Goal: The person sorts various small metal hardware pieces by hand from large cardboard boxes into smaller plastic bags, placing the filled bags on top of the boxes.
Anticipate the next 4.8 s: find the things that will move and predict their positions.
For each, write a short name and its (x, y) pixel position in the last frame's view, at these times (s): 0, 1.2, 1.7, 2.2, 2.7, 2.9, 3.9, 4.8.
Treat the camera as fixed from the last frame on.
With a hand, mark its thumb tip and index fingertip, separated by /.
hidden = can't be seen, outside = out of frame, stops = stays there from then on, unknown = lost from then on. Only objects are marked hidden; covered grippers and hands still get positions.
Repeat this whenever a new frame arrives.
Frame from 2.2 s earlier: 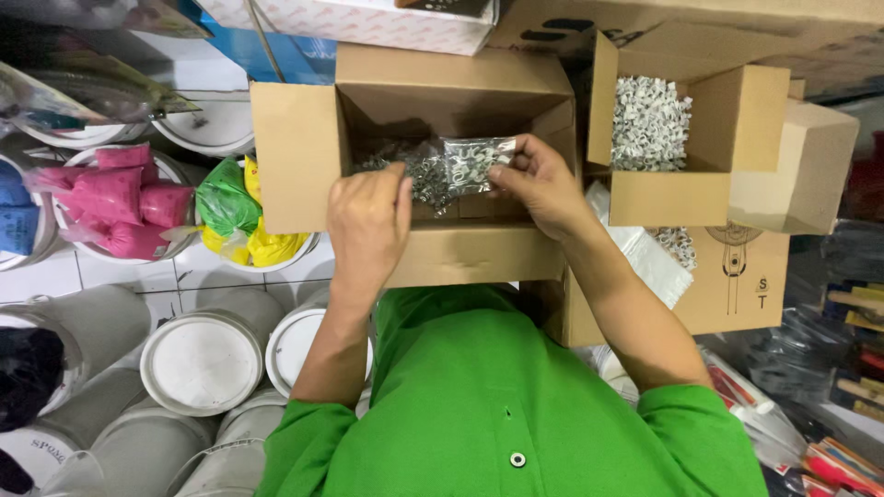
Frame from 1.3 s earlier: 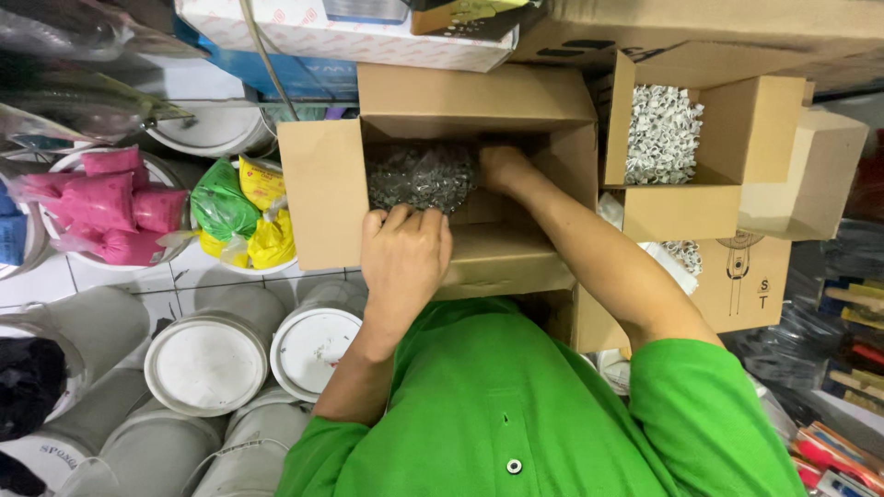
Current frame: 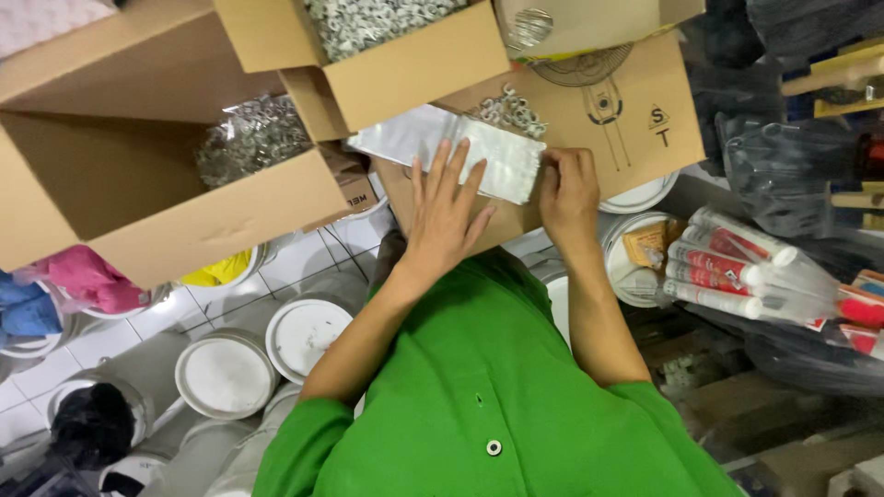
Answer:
small clear plastic bag: hidden (507, 157) (514, 166) (596, 155) (573, 149) (570, 148) (542, 177) (515, 174)
left hand: (491, 210)/(480, 162) (496, 181)/(477, 139) (510, 193)/(471, 142) (518, 186)/(506, 139) (526, 170)/(533, 170) (523, 171)/(531, 170) (539, 191)/(536, 185) (511, 168)/(504, 177)
right hand: (550, 165)/(549, 152) (517, 161)/(531, 131) (536, 162)/(534, 134) (633, 148)/(635, 136) (624, 139)/(626, 124) (617, 140)/(622, 123) (553, 164)/(544, 156) (526, 209)/(517, 172)

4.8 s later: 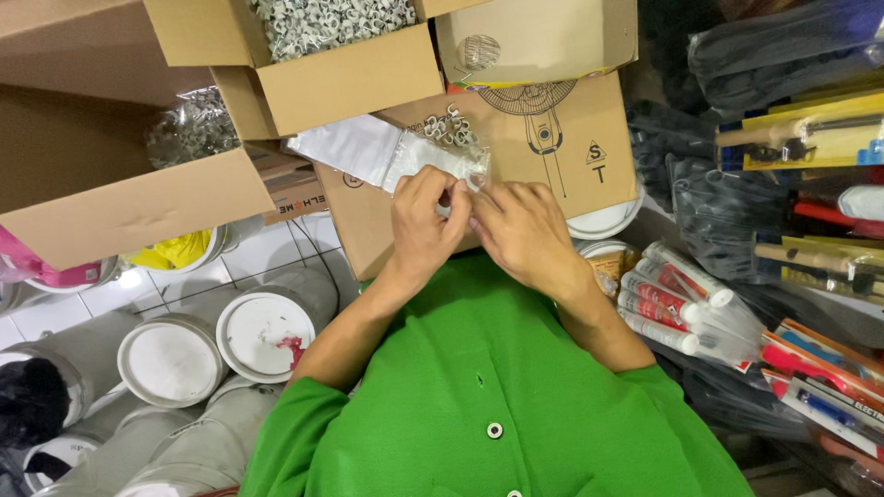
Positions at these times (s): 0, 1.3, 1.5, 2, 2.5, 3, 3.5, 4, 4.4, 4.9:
small clear plastic bag: (467, 191) (483, 205) (479, 207) (460, 192) (455, 187) (439, 179) (438, 182) (440, 180) (438, 181) (440, 173)
small white cable clip: hidden hidden hidden hidden hidden hidden (490, 143) (460, 172) hidden hidden
left hand: (464, 184)/(456, 193) (483, 196)/(479, 149) (479, 210)/(477, 155) (468, 199)/(453, 157) (463, 191)/(452, 162) (449, 186)/(434, 159) (450, 182)/(433, 158) (452, 184)/(432, 157) (450, 186)/(434, 156) (455, 183)/(426, 140)
right hand: (477, 225)/(470, 189) (481, 200)/(476, 191) (475, 204)/(477, 196) (478, 192)/(467, 181) (480, 180)/(470, 171) (483, 161)/(471, 134) (491, 151)/(488, 134) (463, 181)/(466, 166) (451, 179)/(450, 164) (463, 160)/(464, 147)

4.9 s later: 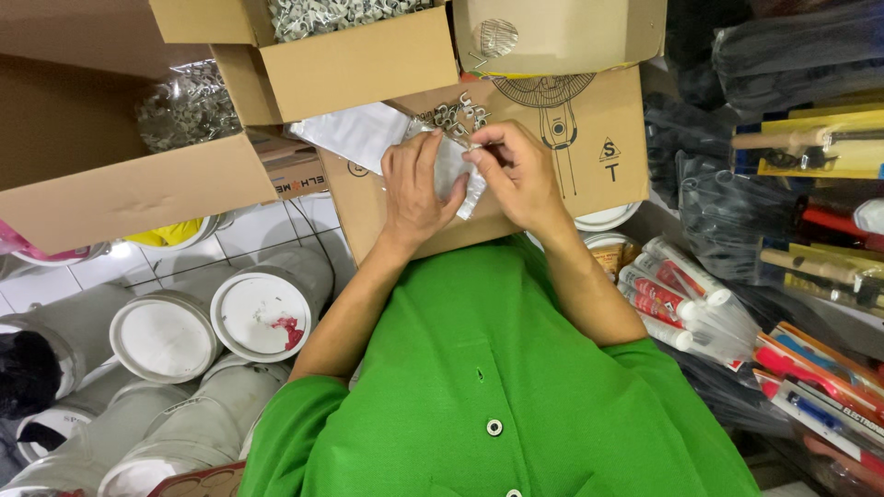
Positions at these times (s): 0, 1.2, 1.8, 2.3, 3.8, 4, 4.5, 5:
small clear plastic bag: (449, 166) (447, 175) (441, 177) stops
left hand: (462, 175)/(436, 130) (459, 180)/(438, 130) (457, 179)/(431, 132) (460, 187)/(436, 152) stops
right hand: (474, 153)/(475, 140) (458, 172)/(452, 159) (450, 187)/(451, 179) (443, 211)/(435, 189) (504, 148)/(492, 125) (490, 153)/(489, 129) (497, 156)/(501, 126) (515, 152)/(516, 132)

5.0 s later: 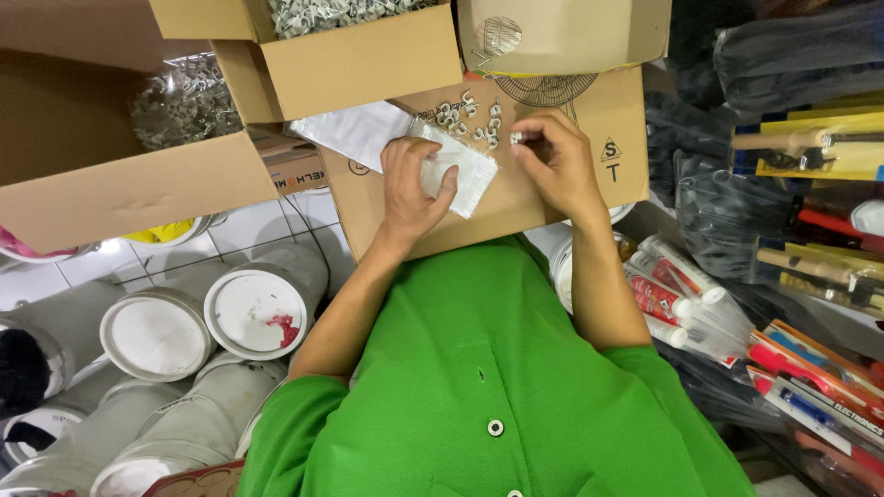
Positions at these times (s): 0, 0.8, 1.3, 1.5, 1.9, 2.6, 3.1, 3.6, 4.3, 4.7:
small white cable clip: (517, 138) (455, 167) hidden hidden hidden hidden hidden hidden hidden hidden
small white cable clip: hidden hidden hidden hidden (505, 118) (441, 144) hidden hidden hidden hidden
small white cable clip: hidden hidden hidden hidden hidden hidden hidden (499, 134) (464, 153) hidden
right hand: (515, 149)/(517, 129) (457, 176)/(456, 156) (518, 131)/(498, 105) (501, 137)/(490, 118) (507, 124)/(507, 111) (466, 168)/(450, 145) (496, 159)/(489, 126) (499, 147)/(500, 126) (462, 165)/(460, 140) (512, 132)/(500, 114)

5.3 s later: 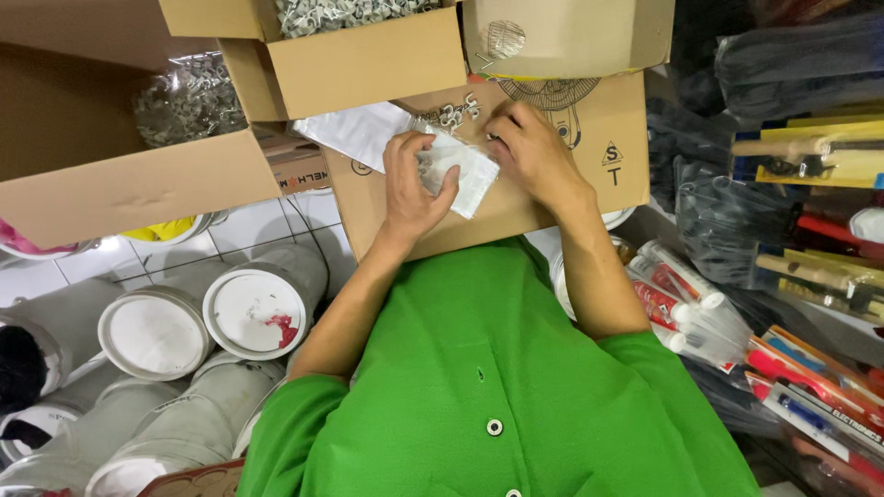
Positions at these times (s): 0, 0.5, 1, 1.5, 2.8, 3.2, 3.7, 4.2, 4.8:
small white cable clip: hidden (497, 132) (466, 146) hidden hidden hidden hidden hidden hidden
small white cable clip: hidden hidden hidden hidden hidden hidden hidden (478, 122) (497, 127)
right hand: (492, 147)/(489, 130) (502, 137)/(504, 124) (468, 158)/(472, 148) (511, 126)/(505, 110) (485, 159)/(488, 142) (467, 162)/(458, 144) (452, 131)/(460, 106) (485, 135)/(478, 113) (504, 135)/(496, 120)

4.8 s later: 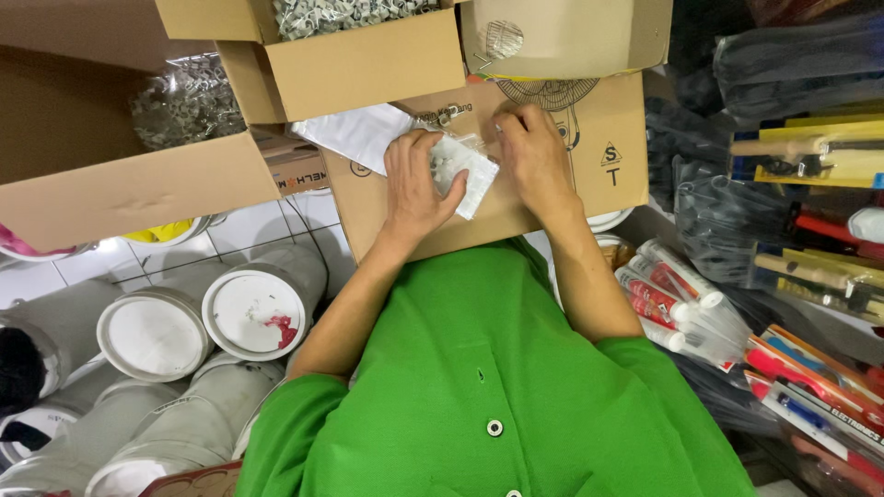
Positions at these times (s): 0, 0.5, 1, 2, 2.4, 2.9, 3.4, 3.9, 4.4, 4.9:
small clear plastic bag: (447, 160) (447, 161) (449, 163) (453, 160) (440, 155) (435, 160) (429, 163) (440, 180) (477, 182) (462, 160)
small white cable clip: (497, 127) (503, 129) (465, 151) hidden hidden hidden hidden hidden hidden hidden
left hand: (462, 173)/(436, 132) (461, 174)/(436, 133) (462, 174)/(439, 134) (462, 174)/(441, 132) (446, 170)/(429, 137) (445, 175)/(419, 134) (443, 176)/(418, 134) (455, 203)/(431, 139) (466, 173)/(477, 154) (445, 147)/(462, 140)
right hand: (505, 134)/(497, 120) (506, 138)/(505, 123) (476, 160)/(470, 146) (494, 136)/(498, 126) (466, 139)/(441, 114) (476, 134)/(473, 120) (460, 159)/(435, 136) (474, 192)/(456, 179) (500, 180)/(487, 170) (478, 168)/(485, 155)

